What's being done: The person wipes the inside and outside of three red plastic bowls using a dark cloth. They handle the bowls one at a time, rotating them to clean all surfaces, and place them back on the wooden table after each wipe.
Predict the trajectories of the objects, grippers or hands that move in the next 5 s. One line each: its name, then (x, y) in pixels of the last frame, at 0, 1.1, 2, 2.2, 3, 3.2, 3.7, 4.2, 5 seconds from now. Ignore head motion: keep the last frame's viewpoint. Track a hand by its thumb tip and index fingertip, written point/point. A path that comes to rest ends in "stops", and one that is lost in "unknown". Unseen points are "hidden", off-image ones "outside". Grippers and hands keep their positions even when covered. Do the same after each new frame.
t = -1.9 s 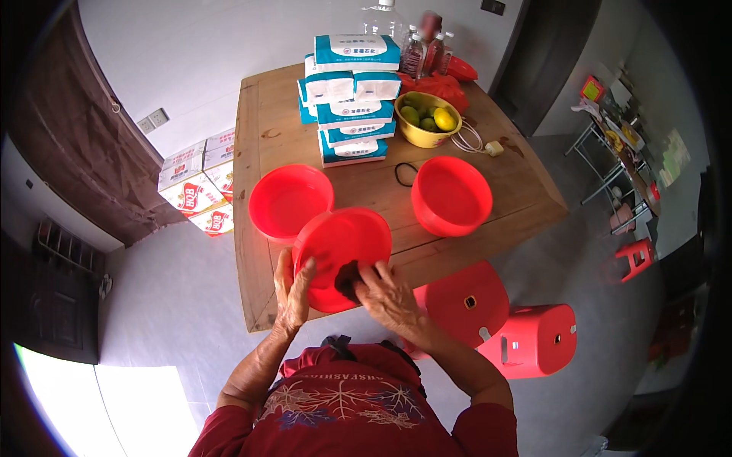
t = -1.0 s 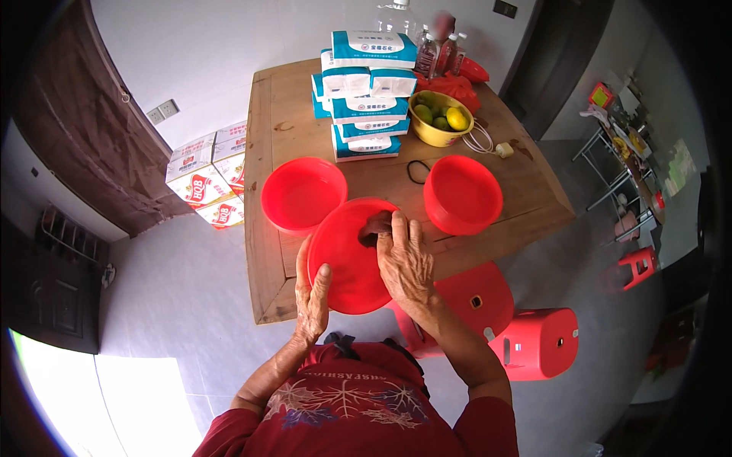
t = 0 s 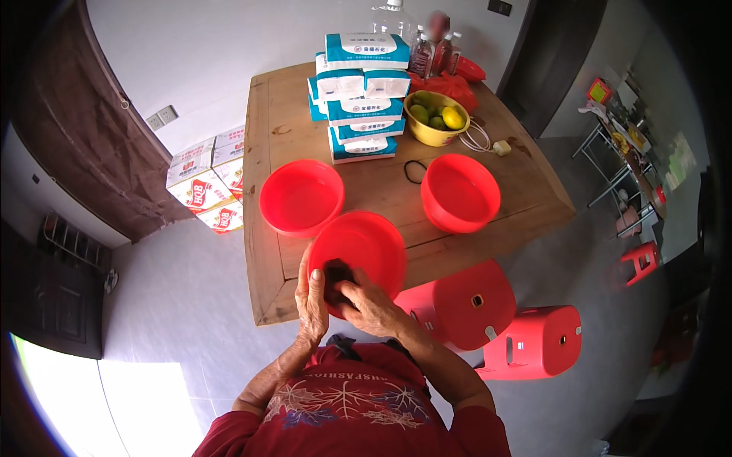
red plastic bowl: (356, 263) (368, 255) (358, 249) (368, 241) (378, 240) (367, 268) (369, 265) (362, 276) (346, 276)
dark brown cloth: (336, 280) (412, 283) (423, 297) (384, 263) (359, 254) (375, 243) (356, 247) (383, 236) (357, 243)
left hand: (317, 270)/(315, 247) (335, 270)/(316, 234) (367, 266)/(372, 253) (363, 264)/(373, 255) (379, 299)/(376, 286) (381, 308)/(374, 302) (374, 310)/(368, 300) (363, 326)/(361, 314) (363, 317)/(355, 299)
right hand: (343, 306)/(338, 286) (411, 277)/(415, 261) (412, 316)/(425, 273) (374, 287)/(375, 252) (339, 284)/(352, 251) (364, 241)/(375, 222) (344, 278)/(347, 250) (376, 234)/(379, 223) (357, 226)/(362, 217)

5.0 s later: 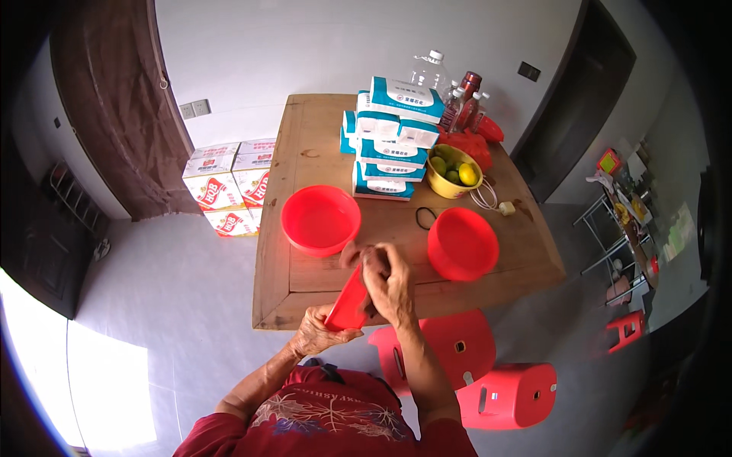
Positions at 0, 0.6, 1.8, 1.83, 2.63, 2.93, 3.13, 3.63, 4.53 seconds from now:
red plastic bowl: (351, 298) (338, 295) (336, 282) (334, 278) (344, 277) (367, 279) (354, 276) (378, 290) (384, 253)
dark brown cloth: (368, 270) (344, 285) (393, 283) (390, 286) (376, 268) (344, 275) (390, 277) (369, 272) (384, 267)
left hand: (359, 338)/(355, 321) (347, 336)/(347, 322) (295, 287)/(317, 266) (292, 283)/(314, 262) (305, 281)/(329, 266) (320, 285)/(337, 269) (325, 278)/(342, 265) (349, 305)/(360, 288) (366, 254)/(368, 245)
right hand: (371, 255)/(377, 248) (341, 289)/(348, 268) (398, 278)/(393, 262) (396, 282)/(393, 265) (367, 281)/(373, 259) (339, 295)/(343, 267) (392, 270)/(400, 252) (361, 267)/(364, 246) (373, 294)/(384, 272)

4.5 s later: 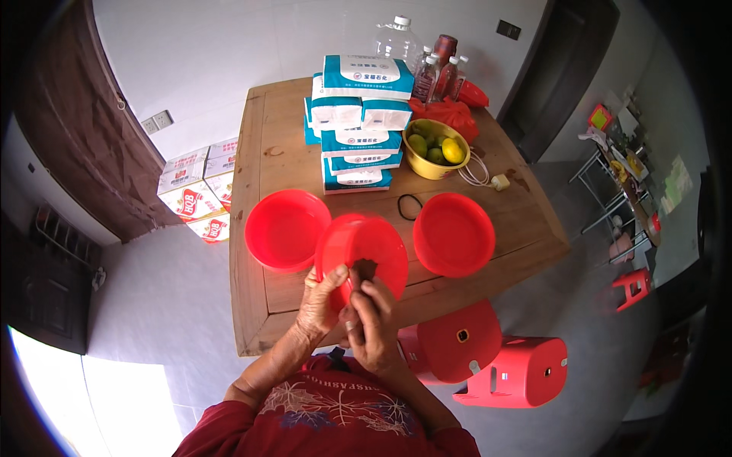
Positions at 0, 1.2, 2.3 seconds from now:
red plastic bowl: (361, 263) (366, 290) (349, 287)
dark brown cloth: (360, 286) (411, 293) (416, 302)
left hand: (339, 269)/(343, 255) (355, 314)/(365, 313) (301, 285)/(297, 256)
right hand: (352, 317)/(359, 293) (423, 271)/(417, 256) (401, 285)/(406, 280)

